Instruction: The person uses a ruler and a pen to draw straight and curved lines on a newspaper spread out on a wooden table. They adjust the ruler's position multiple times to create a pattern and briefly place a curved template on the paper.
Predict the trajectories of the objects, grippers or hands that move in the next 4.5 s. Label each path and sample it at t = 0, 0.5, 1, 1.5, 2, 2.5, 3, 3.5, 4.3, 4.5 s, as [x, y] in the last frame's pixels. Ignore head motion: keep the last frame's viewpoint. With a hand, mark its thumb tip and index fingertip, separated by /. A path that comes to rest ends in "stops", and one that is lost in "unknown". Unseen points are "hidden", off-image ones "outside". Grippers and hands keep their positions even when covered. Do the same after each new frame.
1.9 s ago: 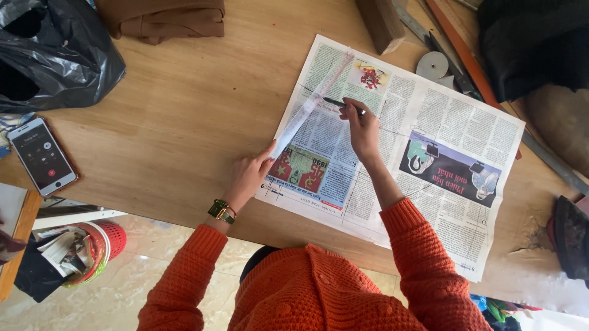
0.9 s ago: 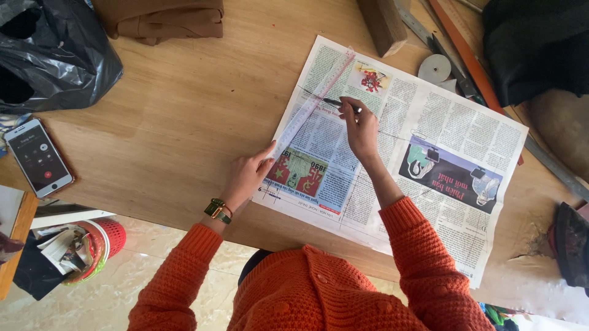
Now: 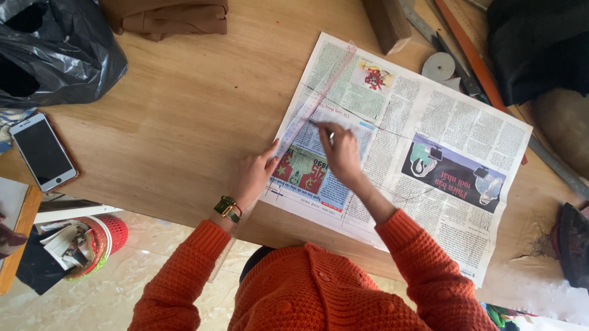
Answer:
clear plastic ruler with red markings: [283, 152] [282, 151] [283, 151] [282, 149] [254, 138] [257, 148] [352, 146] [337, 176] [375, 201] [375, 202]
black pen: [322, 127] [306, 143] [316, 130] [296, 168] [406, 238] [418, 251] stops
newspaper sheet: [394, 156] [394, 156] [394, 156] [394, 156] [394, 156] [377, 151] [388, 142] [396, 152] stops
left hand: [275, 162]/[280, 142] [276, 161]/[279, 140] [277, 163]/[280, 142] [277, 161]/[279, 141] [252, 168]/[244, 146] [254, 188]/[244, 168] [340, 191]/[336, 172] [400, 218]/[398, 217] [406, 230]/[407, 230] [407, 230]/[406, 230]
right hand: [318, 128]/[312, 127] [306, 144]/[302, 143] [315, 129]/[309, 128] [288, 174]/[283, 174] [388, 223]/[383, 210] [363, 220]/[365, 204] [392, 226]/[395, 211] [434, 258]/[456, 241] [418, 255]/[427, 241] [418, 254]/[426, 241]

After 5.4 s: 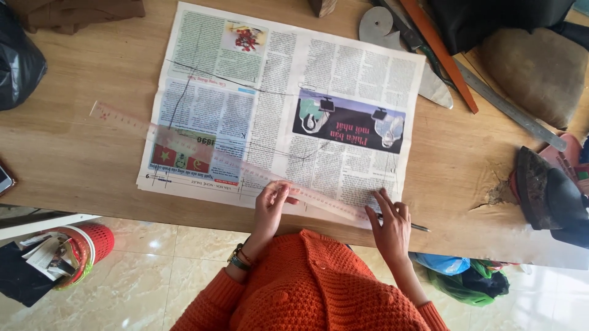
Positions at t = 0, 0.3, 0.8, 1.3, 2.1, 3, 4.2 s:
clear plastic ruler with red markings: [236, 166] [227, 175] [240, 189] [235, 189] [227, 206] [217, 200] [211, 169]
black pen: [405, 223] [380, 212] [374, 170] [356, 151] [335, 137] [328, 145] [317, 157]
left hand: [286, 188]/[290, 185] [284, 189]/[289, 185] [221, 192]/[221, 184] [212, 196]/[205, 190] [217, 213]/[209, 210] [212, 204]/[200, 203] [201, 172]/[191, 166]
right hand: [367, 208]/[375, 193] [338, 217]/[344, 192] [339, 175]/[335, 159] [360, 142]/[349, 126] [332, 130]/[332, 134] [318, 147]/[323, 148] [307, 156]/[315, 157]

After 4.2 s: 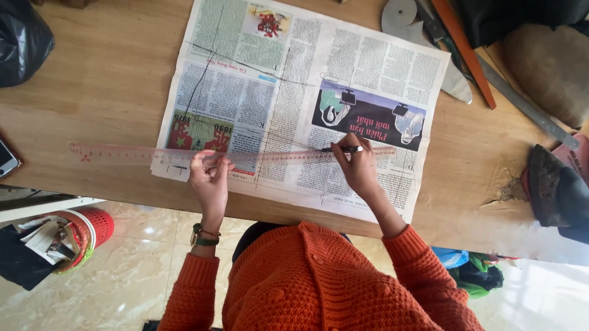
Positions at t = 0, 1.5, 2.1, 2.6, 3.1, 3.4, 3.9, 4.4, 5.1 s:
clear plastic ruler with red markings: [234, 156] [240, 140] [245, 140] [244, 157] [240, 153] [244, 150] [242, 153] [229, 152] [274, 153]
black pen: [341, 149] [303, 150] [297, 146] [347, 156] [359, 157] [338, 166] [337, 182] [332, 201] [364, 196]
left hand: [224, 159]/[214, 153] [223, 141]/[219, 135] [223, 138]/[219, 134] [221, 145]/[215, 144] [215, 146]/[211, 145] [216, 139]/[216, 137] [206, 140]/[216, 139] [254, 164]/[264, 164] [311, 199]/[301, 168]
right hand: [330, 147]/[338, 148] [293, 147]/[301, 151] [286, 143]/[294, 146] [342, 154]/[337, 143] [347, 151]/[346, 148] [329, 165]/[323, 156] [318, 185]/[327, 183] [318, 199]/[324, 204] [347, 192]/[355, 198]

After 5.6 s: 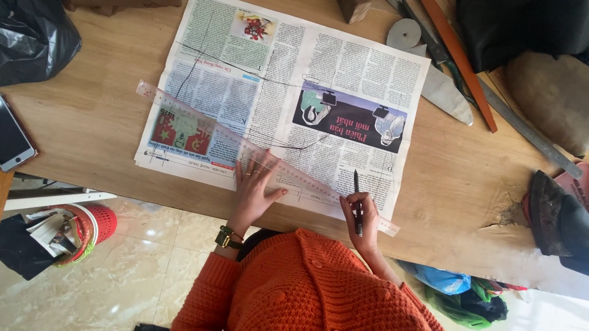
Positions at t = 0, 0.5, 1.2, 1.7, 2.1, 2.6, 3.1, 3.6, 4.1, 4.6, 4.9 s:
clear plastic ruler with red markings: [267, 160] [274, 162] [280, 161] [285, 168] [291, 171] [301, 166] stops
black pen: [357, 202] [366, 202] [370, 202] [375, 194] [379, 187] [402, 182] [460, 103] [467, 93] [486, 86] [446, 98] [435, 94]
grey French curve template: [432, 75] [432, 75] [432, 75] [432, 75] [432, 75] [432, 75] [432, 75] [427, 62] [441, 50] [375, 99] [368, 102]
left hand: [288, 190]/[281, 158] [291, 190]/[281, 157] [291, 190]/[282, 158] [290, 193]/[282, 162] [298, 202]/[300, 186] [310, 210]/[311, 199] [320, 216]/[321, 199] [320, 214]/[320, 197] [321, 212]/[319, 195] [324, 208]/[324, 192] [322, 206]/[321, 193]
right hand: [341, 198]/[349, 204] [349, 198]/[357, 203] [355, 197]/[363, 204] [360, 190]/[369, 195] [364, 185]/[372, 187] [392, 175]/[389, 167] [440, 101]/[454, 85] [438, 102]/[468, 75] [480, 78]/[478, 85] [425, 104]/[429, 93] [415, 101]/[420, 92]

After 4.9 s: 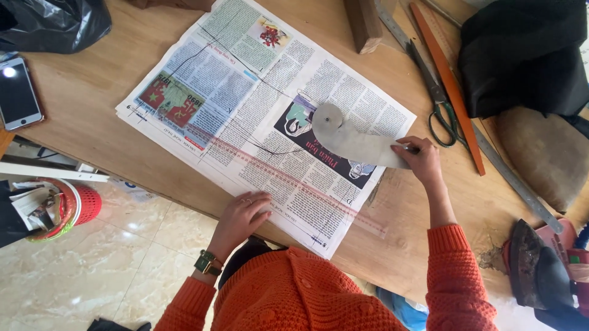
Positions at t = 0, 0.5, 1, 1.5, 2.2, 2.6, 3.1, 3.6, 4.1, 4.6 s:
black pen: [410, 148] [418, 159] [407, 177] [410, 184] [408, 181] [409, 181] [407, 179] [409, 177] [318, 155] [295, 143]
left hand: [269, 215]/[273, 202] [308, 159]/[311, 137] [311, 161]/[311, 141] [308, 161]/[309, 142] [307, 159]/[308, 142] [307, 159]/[308, 142] [307, 160]/[308, 143] [313, 139]/[309, 140] [320, 139]/[321, 135] [324, 129]/[321, 127]
right hand: [390, 148]/[397, 142] [381, 159]/[397, 142] [377, 161]/[399, 149] [386, 161]/[414, 156] [388, 160]/[414, 156] [388, 160]/[414, 156] [387, 160]/[414, 155] [401, 160]/[407, 154] [312, 156]/[314, 148] [292, 139]/[297, 133]

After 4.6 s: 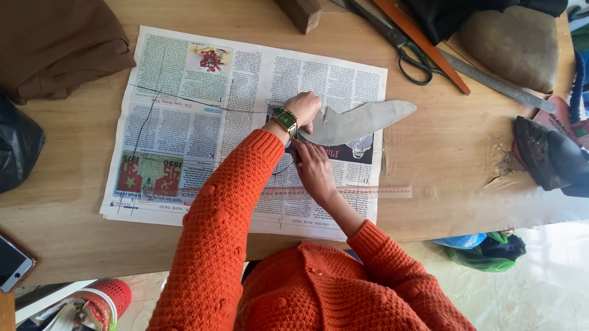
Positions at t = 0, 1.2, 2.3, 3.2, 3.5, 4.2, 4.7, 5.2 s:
clear plastic ruler with red markings: [279, 192] [279, 192] [281, 192] [291, 214] [291, 201] [296, 197] [278, 204] [274, 202]
black pen: [295, 153] [327, 155] [456, 133] [356, 167] [362, 155] [355, 146] [357, 127] [349, 119]
grey French curve template: [357, 122] [359, 119] [429, 139] [438, 148] stops
left hand: [311, 121]/[307, 121] [310, 135]/[306, 125] [293, 197]/[289, 187] [312, 208]/[310, 193] [312, 228]/[312, 216] [265, 237]/[265, 228] [255, 241]/[250, 233] [254, 239]/[247, 235]
right hand: [291, 150]/[293, 143] [328, 151]/[321, 144] [419, 128]/[435, 121] [335, 186]/[326, 171] [337, 172]/[331, 160] [332, 166]/[326, 153] [353, 125]/[344, 117] [334, 128]/[334, 124]

